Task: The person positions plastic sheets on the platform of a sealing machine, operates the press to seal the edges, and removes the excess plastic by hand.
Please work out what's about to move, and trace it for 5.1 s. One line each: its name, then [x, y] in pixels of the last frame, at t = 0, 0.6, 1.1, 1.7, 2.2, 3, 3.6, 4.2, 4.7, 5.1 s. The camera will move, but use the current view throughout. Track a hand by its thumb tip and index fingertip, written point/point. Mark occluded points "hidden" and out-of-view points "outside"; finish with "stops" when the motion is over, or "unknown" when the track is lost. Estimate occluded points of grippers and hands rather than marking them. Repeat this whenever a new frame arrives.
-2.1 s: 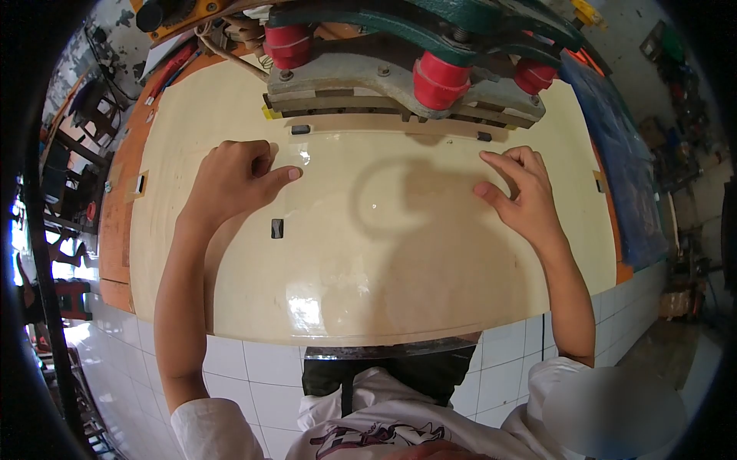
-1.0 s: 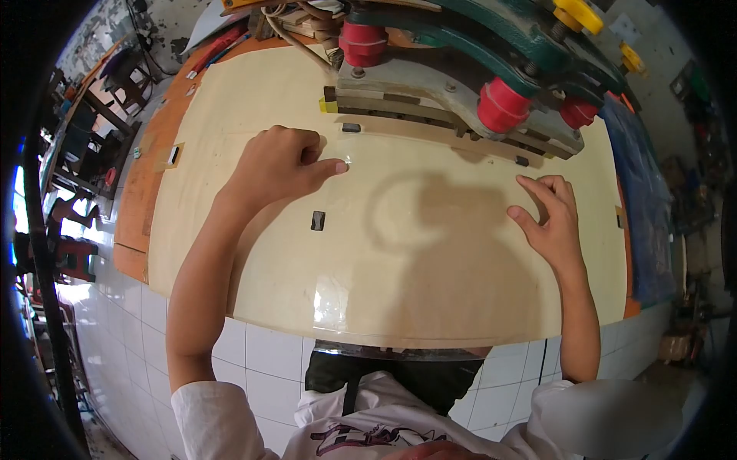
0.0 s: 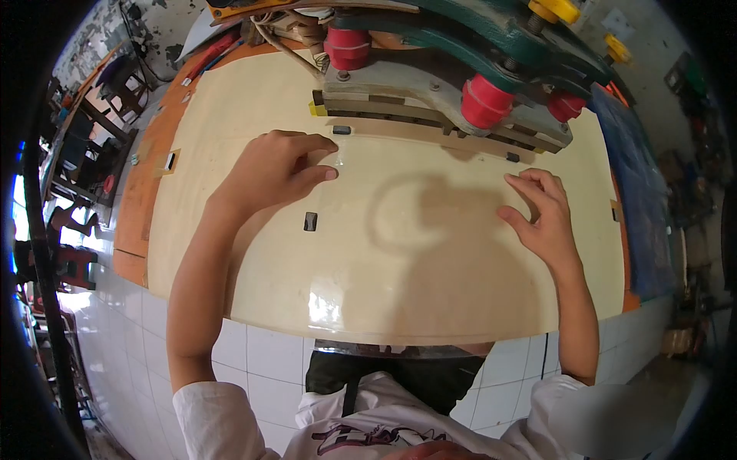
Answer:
left hand: [329, 173]/[328, 150] [331, 174]/[328, 154] [328, 172]/[320, 152] [325, 184]/[295, 173] [327, 183]/[296, 175] [332, 171]/[302, 164] [338, 173]/[342, 135] [347, 174]/[343, 135] stops
right hand: [501, 213]/[511, 179] [503, 212]/[515, 188] [507, 207]/[514, 188] [509, 203]/[512, 185] [510, 204]/[513, 185] [524, 194]/[524, 174] [527, 195]/[527, 175] stops

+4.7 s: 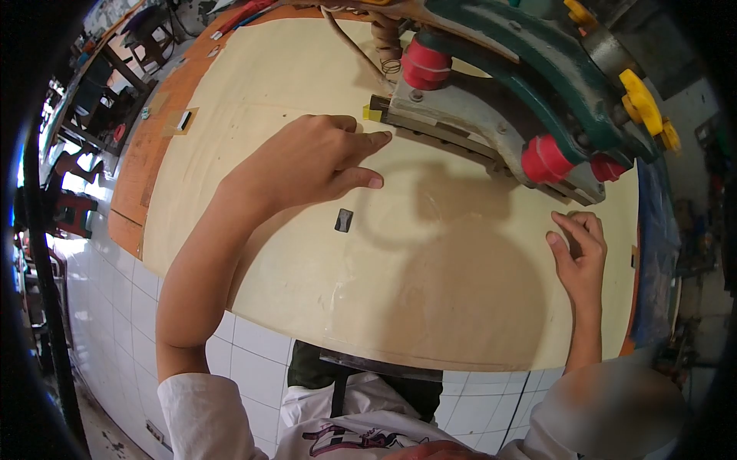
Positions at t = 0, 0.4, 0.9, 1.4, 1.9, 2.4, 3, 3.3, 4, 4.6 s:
left hand: [380, 184]/[380, 137] [379, 185]/[385, 134] [381, 187]/[383, 135] [382, 184]/[384, 136] [379, 188]/[385, 134] [373, 185]/[380, 135] [354, 164]/[317, 161] [352, 163]/[318, 163] stops
right hand: [549, 235]/[556, 215] [552, 236]/[559, 215] [545, 237]/[553, 218] [547, 237]/[555, 218] [548, 237]/[556, 218] [553, 235]/[557, 220] [678, 261]/[665, 244] [659, 284]/[665, 293] [645, 310]/[646, 314] [652, 313]/[655, 315]

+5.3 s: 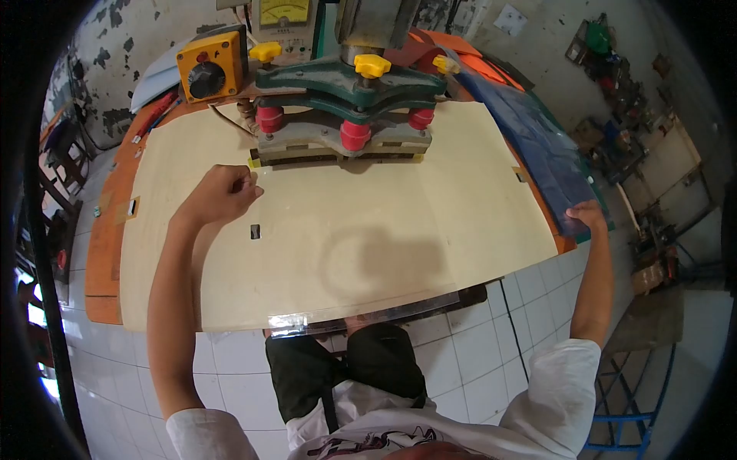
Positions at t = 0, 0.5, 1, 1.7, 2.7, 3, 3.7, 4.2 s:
long clear plastic strip: [547, 153] [546, 149] [550, 144] [557, 191] [485, 260] [463, 291] [417, 337] [380, 290]
left hand: [258, 191]/[236, 198] [257, 190]/[237, 196] [257, 190]/[236, 198] [258, 191]/[236, 198] [391, 368]/[389, 360] [357, 389]/[356, 386] [200, 405]/[203, 410] [208, 405]/[212, 408]
right hand: [567, 213]/[575, 210] [578, 205]/[577, 204] [603, 169]/[600, 172] [598, 271]/[590, 273] [412, 366]/[391, 335] [469, 343]/[450, 308] [526, 281]/[518, 269] [476, 189]/[471, 188]

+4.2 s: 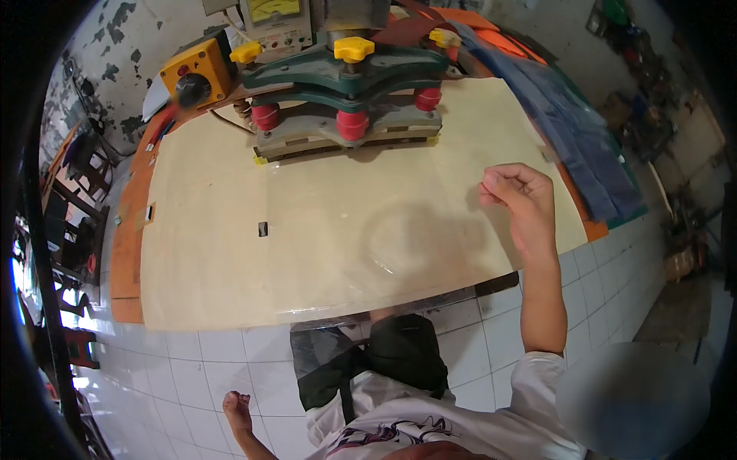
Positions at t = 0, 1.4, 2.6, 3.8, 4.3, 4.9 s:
long clear plastic strip: [397, 282] [413, 267] [347, 303] [305, 345] [210, 312] [311, 280]
left hand: [231, 395]/[235, 397] [180, 258]/[207, 246] [316, 346]/[319, 327] [185, 292]/[202, 317] unknown
right hand: [489, 174]/[484, 173] [664, 175]/[658, 174] [343, 368]/[321, 334] [349, 363]/[342, 326] [380, 386]/[381, 384] [552, 300]/[556, 287]

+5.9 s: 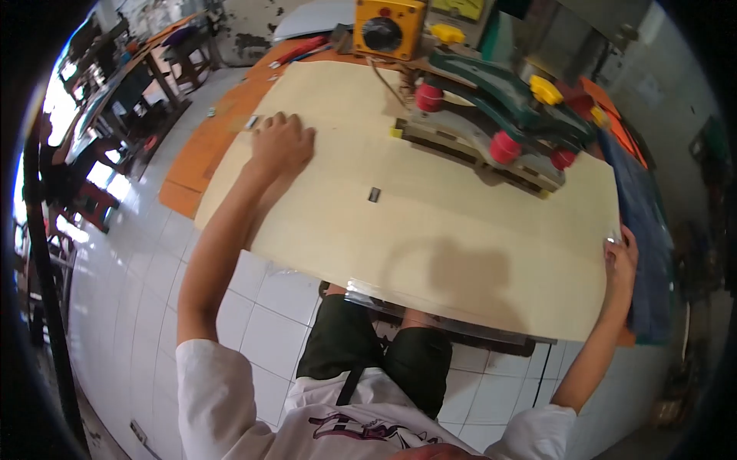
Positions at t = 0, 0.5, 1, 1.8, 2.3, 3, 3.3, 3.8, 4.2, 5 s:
long clear plastic strip: [433, 210] [433, 213] [438, 207] [436, 214] [438, 211] [440, 213] [438, 227] [433, 220] [410, 222] [424, 220]
left hand: [309, 131]/[293, 128] [316, 131]/[294, 125] [314, 126]/[290, 120] [313, 125]/[291, 113] [309, 127]/[285, 109] [304, 125]/[284, 109] [303, 124]/[284, 108] [293, 131]/[283, 118] [303, 124]/[282, 108] unknown
right hand: [611, 241]/[621, 224] [618, 237]/[626, 235] [620, 244]/[627, 235] [621, 233]/[625, 229] [580, 225]/[593, 215] [582, 224]/[595, 215] unknown

